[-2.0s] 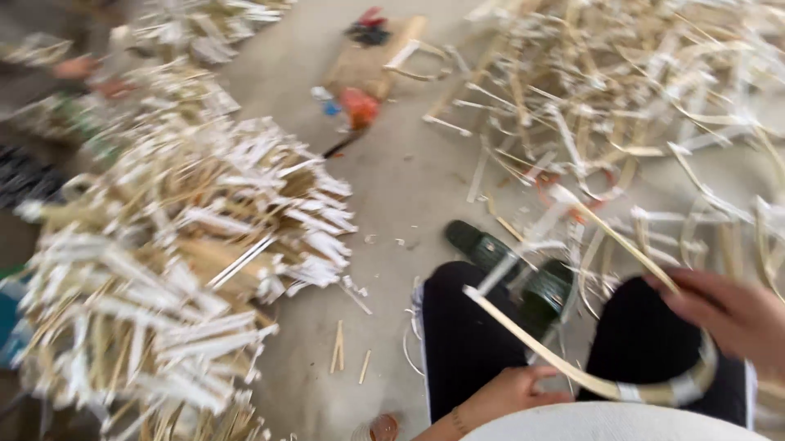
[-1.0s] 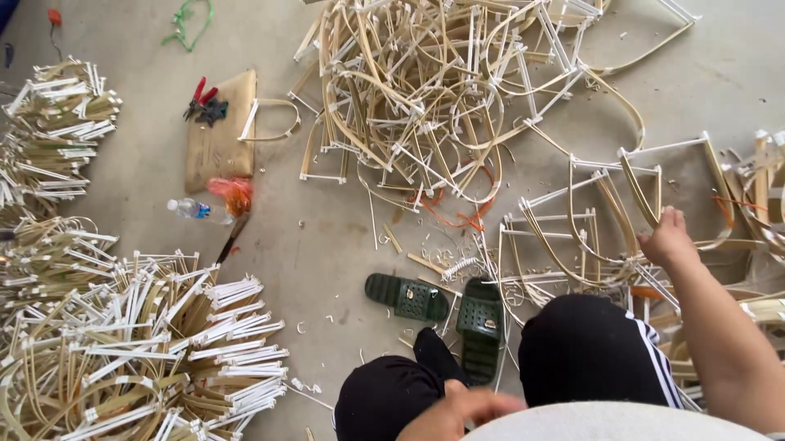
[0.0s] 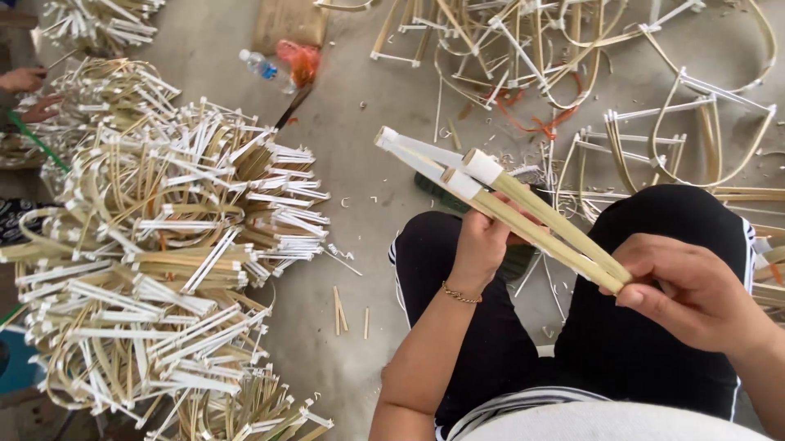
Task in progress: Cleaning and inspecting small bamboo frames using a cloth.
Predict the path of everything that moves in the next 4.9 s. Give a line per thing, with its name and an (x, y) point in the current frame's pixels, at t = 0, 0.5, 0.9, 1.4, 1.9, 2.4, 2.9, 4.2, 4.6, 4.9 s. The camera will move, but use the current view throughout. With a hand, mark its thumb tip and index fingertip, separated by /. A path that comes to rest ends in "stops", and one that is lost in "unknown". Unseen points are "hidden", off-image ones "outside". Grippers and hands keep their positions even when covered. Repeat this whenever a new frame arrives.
U-shaped bamboo frame with white crossbar: (509, 214) (632, 187) (696, 202) (641, 259) (587, 274) (554, 299) (450, 7) hidden hidden hidden
U-shaped bamboo frame with white crossbar: (709, 137) (709, 137) (709, 137) (709, 137) (709, 137) (709, 137) (709, 137) (544, 184) (552, 216) (675, 178)
left hand: (515, 204)/(526, 196) (535, 269)/(538, 242) (585, 344)/(579, 308) (565, 359)/(564, 324) (502, 273)/(501, 243) (489, 258)/(494, 239) (457, 243)/(437, 208) (488, 208)/(488, 181) (502, 212)/(513, 192) (546, 235)/(544, 199)
right hand: (620, 296)/(617, 289) (674, 242)/(658, 223) (666, 252)/(646, 229) (708, 222)/(675, 214) (679, 279)/(667, 250) (615, 349)/(609, 295) (656, 20)/(658, 1) (634, 283)/(657, 232) (606, 328)/(599, 282) (693, 265)/(702, 247)

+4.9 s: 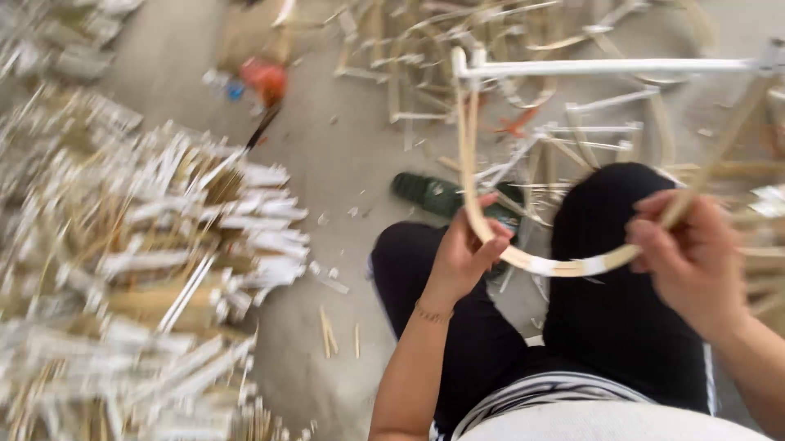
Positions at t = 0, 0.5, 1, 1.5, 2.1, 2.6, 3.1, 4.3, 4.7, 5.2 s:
U-shaped bamboo frame with white crossbar: (601, 159) (545, 148) (471, 164) (525, 164) (541, 164) (488, 149) (494, 153) (510, 193) (534, 187) (589, 214)
dark blue cloth: hidden outside (687, 347) (488, 206) (513, 169) (498, 177) (515, 165) (553, 214) (564, 241) (538, 190)
left hand: (497, 230)/(490, 197) (498, 205)/(502, 188) (500, 235)/(510, 194) (496, 241)/(504, 219) (491, 243)/(497, 220) (469, 238)/(478, 229) (478, 247)/(484, 233) (484, 251)/(492, 218) (487, 259)/(493, 221) (507, 261)/(504, 225)
right hand: (628, 234)/(632, 216) outside unknown

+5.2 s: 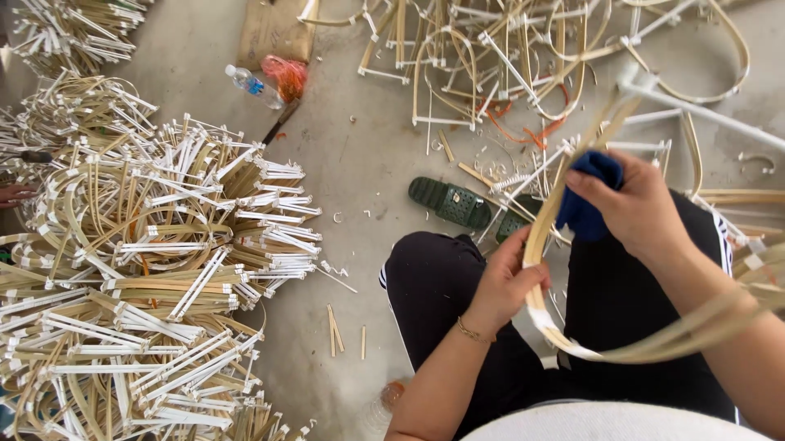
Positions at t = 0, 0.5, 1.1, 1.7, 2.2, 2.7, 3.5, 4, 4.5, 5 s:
U-shaped bamboo frame with white crossbar: (650, 227) (653, 257) (636, 241) (634, 243) (607, 225) (566, 176) (616, 199) (599, 198) (551, 192) (538, 183)
dark blue cloth: (589, 196) (580, 222) (585, 217) (570, 190) (557, 212) (605, 230) (574, 215) (559, 221) (609, 124) (566, 201)
left hand: (543, 265)/(544, 228) (547, 245)/(547, 222) (538, 235)/(546, 229) (545, 241)/(553, 244) (537, 241)/(545, 249) (476, 220)/(474, 201) (570, 277)/(581, 258) (554, 259)/(563, 233) (548, 267)/(561, 249) (543, 259)/(558, 243)
right hand: (572, 183)/(575, 167) (562, 209)/(558, 205) (581, 198)/(570, 173) (542, 178)/(557, 165) (538, 192)/(558, 181) (617, 210)/(596, 206) (596, 209)/(602, 200) (570, 211)/(591, 174) (580, 133)/(584, 124) (548, 175)/(558, 154)

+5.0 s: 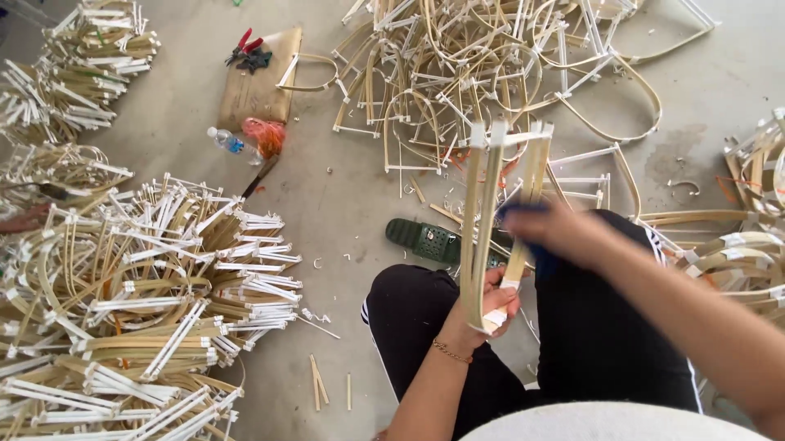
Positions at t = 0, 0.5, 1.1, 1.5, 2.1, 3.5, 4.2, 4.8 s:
U-shaped bamboo frame with white crossbar: (503, 220) (546, 242) (517, 220) (544, 222) (523, 218) (520, 235) (480, 231) (505, 301)
dark blue cloth: (530, 235) (516, 263) (494, 254) (523, 197) (559, 172) (490, 252) (502, 238) (537, 253)
left hand: (516, 289)/(528, 274) (510, 289)/(518, 272) (501, 279)/(510, 272) (507, 285)/(516, 267) (511, 289)/(520, 269) (503, 274)/(504, 260) (499, 275)/(507, 273) (500, 276)/(504, 262)
right hand: (511, 213)/(518, 195) (502, 259)/(498, 226) (487, 268)/(489, 236) (510, 202)/(525, 166) (530, 172)/(536, 151) (505, 251)/(509, 227) (490, 228)/(501, 224) (538, 233)/(527, 225)

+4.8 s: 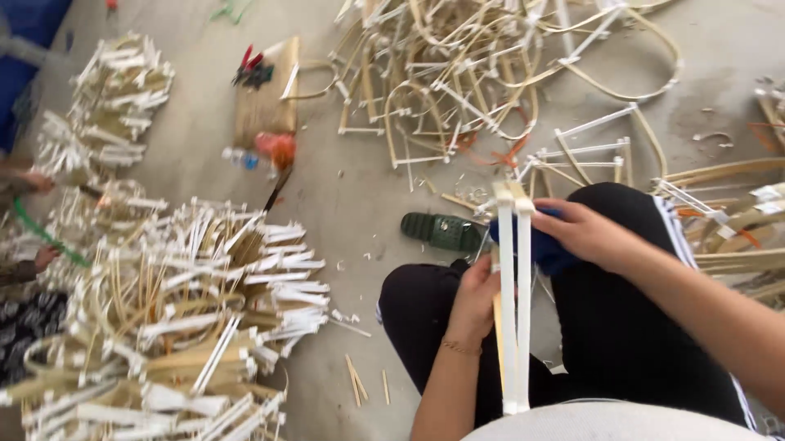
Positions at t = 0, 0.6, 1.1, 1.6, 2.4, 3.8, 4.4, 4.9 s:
U-shaped bamboo frame with white crossbar: hidden hidden (758, 213) (714, 168) (513, 241) (654, 213) (689, 260) (561, 238)
dark blue cloth: (540, 243) outside outside outside stops
left hand: (505, 270)/(510, 254) (529, 221)/(532, 187) unknown
right hand: (538, 222)/(528, 214) outside (784, 219)/outside (730, 194)/(742, 164) (611, 307)/(603, 244) (671, 242)/(656, 235) (660, 254)/(642, 245) outside

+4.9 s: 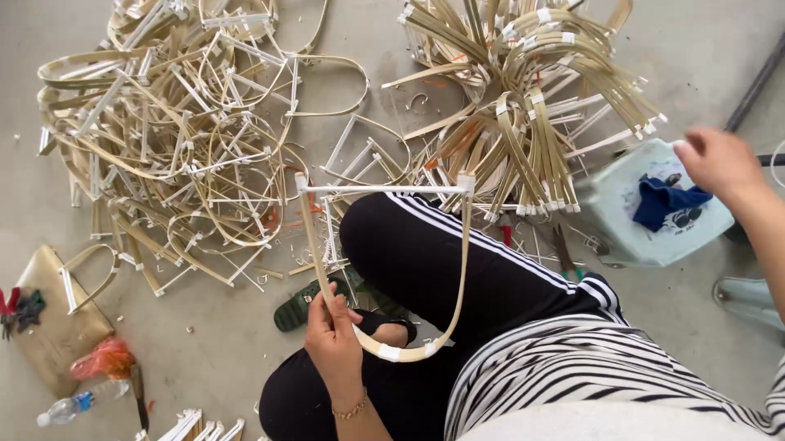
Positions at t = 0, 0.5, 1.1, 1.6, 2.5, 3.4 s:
U-shaped bamboo frame with white crossbar: (386, 263) (358, 271) (356, 277) (345, 288) (379, 288) (343, 297)
dark blue cloth: (665, 202) (519, 252) (323, 319) (319, 293) (309, 297) (300, 335)
left hand: (340, 297)/(336, 286) (371, 287)/(382, 269) (361, 301)/(368, 289) (366, 305)/(372, 288) (371, 302)/(378, 290) (365, 311)/(373, 305)

